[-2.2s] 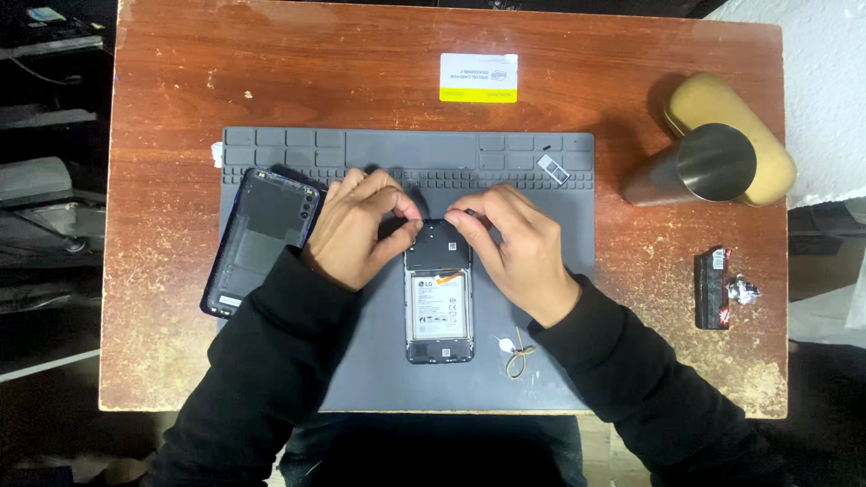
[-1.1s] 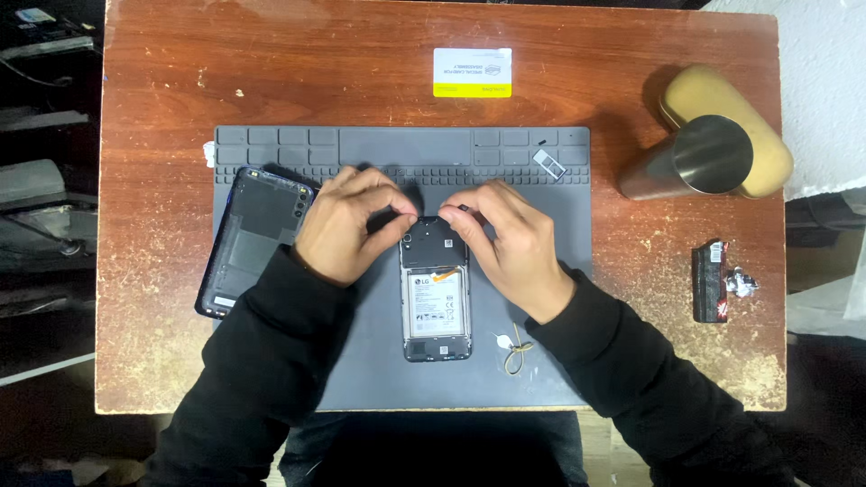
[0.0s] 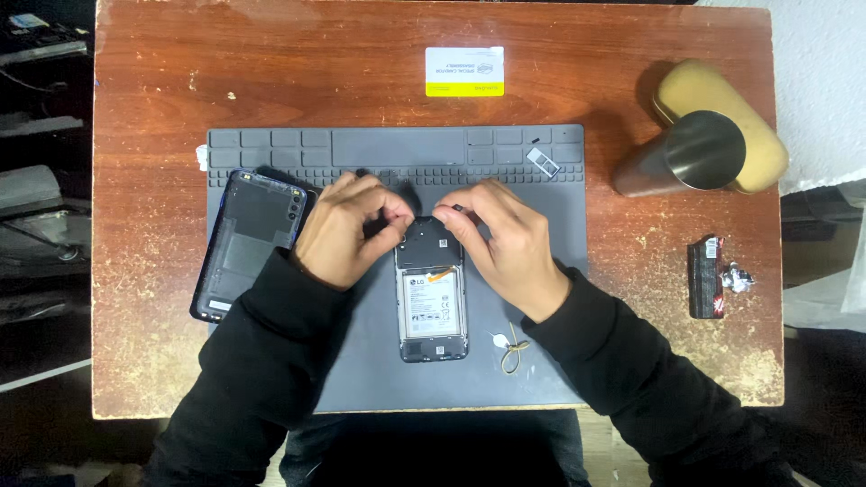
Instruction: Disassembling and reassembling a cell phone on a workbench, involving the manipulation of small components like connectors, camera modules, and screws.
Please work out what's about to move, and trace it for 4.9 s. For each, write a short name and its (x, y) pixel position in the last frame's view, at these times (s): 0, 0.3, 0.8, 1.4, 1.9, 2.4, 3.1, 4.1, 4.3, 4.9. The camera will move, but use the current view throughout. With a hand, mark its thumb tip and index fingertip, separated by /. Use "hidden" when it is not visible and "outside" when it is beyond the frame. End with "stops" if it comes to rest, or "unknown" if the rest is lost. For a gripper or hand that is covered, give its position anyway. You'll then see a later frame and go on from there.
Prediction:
small black precision screwdriver: (456, 208) (454, 208) (451, 212) (449, 217) (454, 214) (455, 211) (457, 214) (467, 199) stops
left hand: (405, 221)/(402, 221) (404, 221)/(401, 221) (404, 221)/(402, 221) (403, 221)/(401, 220) (410, 228)/(407, 221) (408, 225)/(401, 226) (406, 225)/(401, 220) (402, 213)/(401, 208) (412, 201)/(407, 196) (412, 216)/(406, 216)
right hand: (438, 210)/(440, 211) (436, 209)/(439, 210) (435, 212)/(435, 211) (432, 217)/(432, 215) (436, 214)/(440, 214) (439, 211)/(441, 210) (440, 212)/(438, 212) (447, 199)/(452, 197) stops

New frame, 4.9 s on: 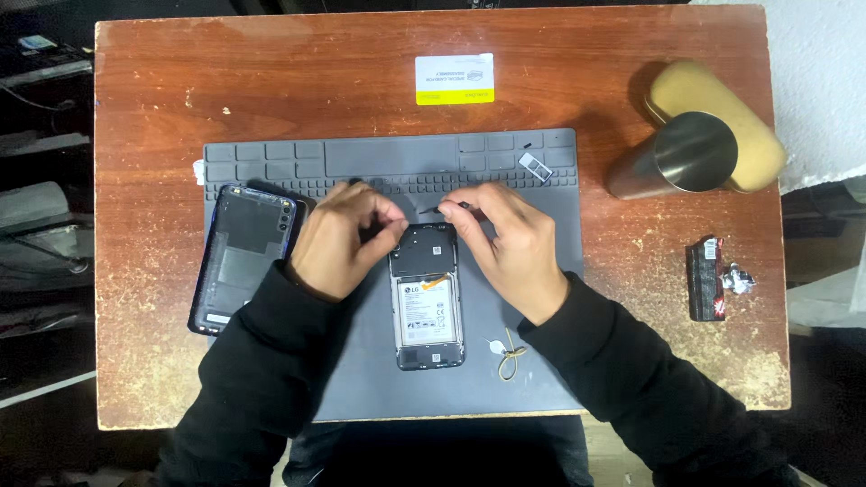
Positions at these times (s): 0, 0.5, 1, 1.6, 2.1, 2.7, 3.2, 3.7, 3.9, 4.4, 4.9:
small black precision screwdriver: (460, 206) (452, 215) (449, 215) (448, 217) (436, 223) (409, 228) hidden hidden hidden hidden hidden
right hand: (441, 207)/(446, 205) (434, 215)/(438, 213) (432, 216)/(434, 214) (431, 217)/(433, 215) (417, 225)/(422, 223) (405, 232)/(413, 232) (379, 237)/(392, 225) (376, 228)/(386, 224) (375, 232)/(400, 224) (379, 232)/(389, 220) (380, 233)/(394, 230)

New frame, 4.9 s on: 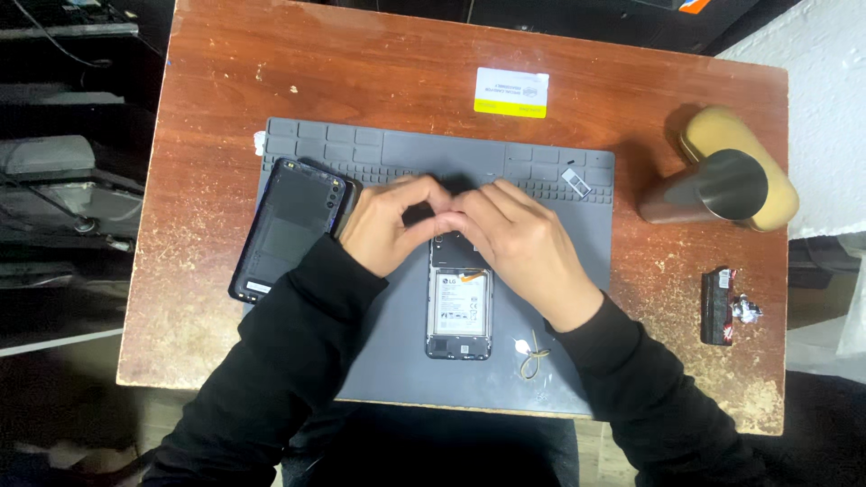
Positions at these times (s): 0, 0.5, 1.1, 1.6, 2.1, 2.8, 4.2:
small black precision screwdriver: hidden hidden (517, 190) (517, 200) (513, 201) stops
left hand: (463, 219)/(448, 216) (457, 220)/(446, 214) (404, 178)/(405, 175) (403, 176)/(396, 175) (406, 177)/(395, 175) (392, 170)/(385, 170) (414, 190)/(410, 184)
right hand: (445, 217)/(455, 217) (441, 220)/(444, 209) (498, 191)/(515, 188) (498, 201)/(509, 200) (497, 201)/(506, 201) stops

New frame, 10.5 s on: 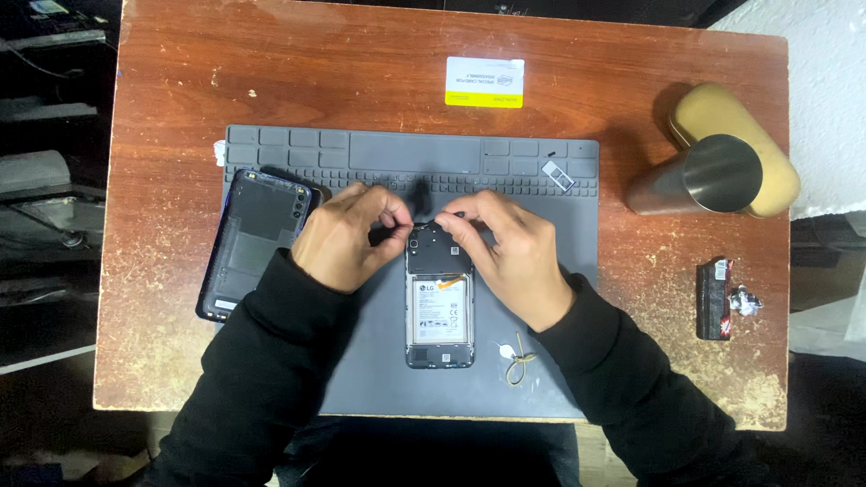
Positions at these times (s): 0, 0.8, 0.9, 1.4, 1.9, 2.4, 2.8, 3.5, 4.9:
left hand: (404, 231)/(403, 225) (403, 231)/(401, 227) (402, 229)/(400, 225) (401, 233)/(399, 229) (400, 232)/(398, 229) (401, 230)/(400, 227) (406, 219)/(412, 215) (420, 243)/(413, 218) (423, 233)/(404, 224)
right hand: (440, 217)/(447, 215) (440, 217)/(449, 217) (440, 218)/(449, 215) (438, 222)/(442, 222) (431, 225)/(438, 225) (432, 227)/(437, 229) (412, 233)/(422, 236) (396, 232)/(414, 231) (394, 234)/(410, 232)

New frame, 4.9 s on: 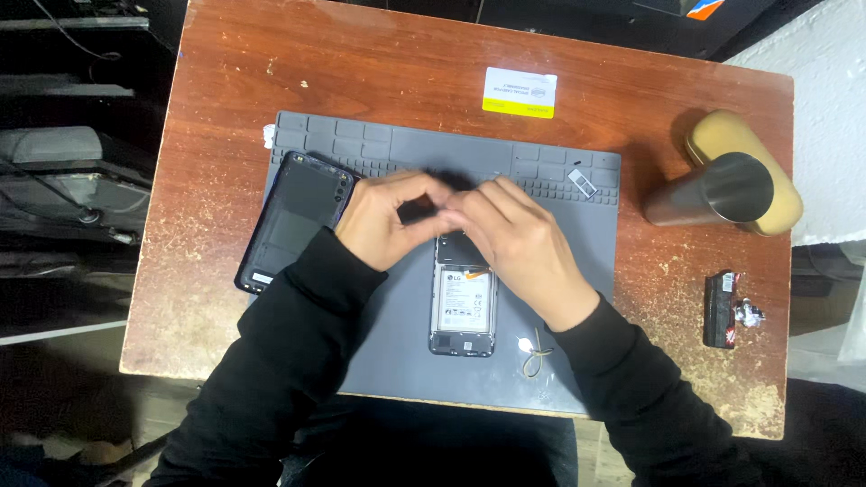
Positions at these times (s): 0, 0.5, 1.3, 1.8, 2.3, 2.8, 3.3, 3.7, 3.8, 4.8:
small black precision screwdriver: hidden hidden hidden hidden hidden hidden (489, 204) (538, 189) (536, 191) (531, 199)
left hand: (465, 219)/(448, 209) (463, 224)/(444, 215) (457, 221)/(445, 213) (462, 226)/(442, 218) (459, 219)/(449, 216) (459, 227)/(446, 213) (448, 198)/(445, 176) (406, 175)/(405, 170) (407, 175)/(405, 169) (415, 171)/(407, 171)
right hand: (442, 215)/(455, 216) (441, 220)/(455, 215) (442, 218)/(447, 212) (440, 219)/(454, 218) (442, 219)/(446, 217) (443, 221)/(445, 217) (464, 205)/(478, 204) (513, 186)/(532, 190) (514, 187)/(531, 191) (511, 195)/(522, 201)

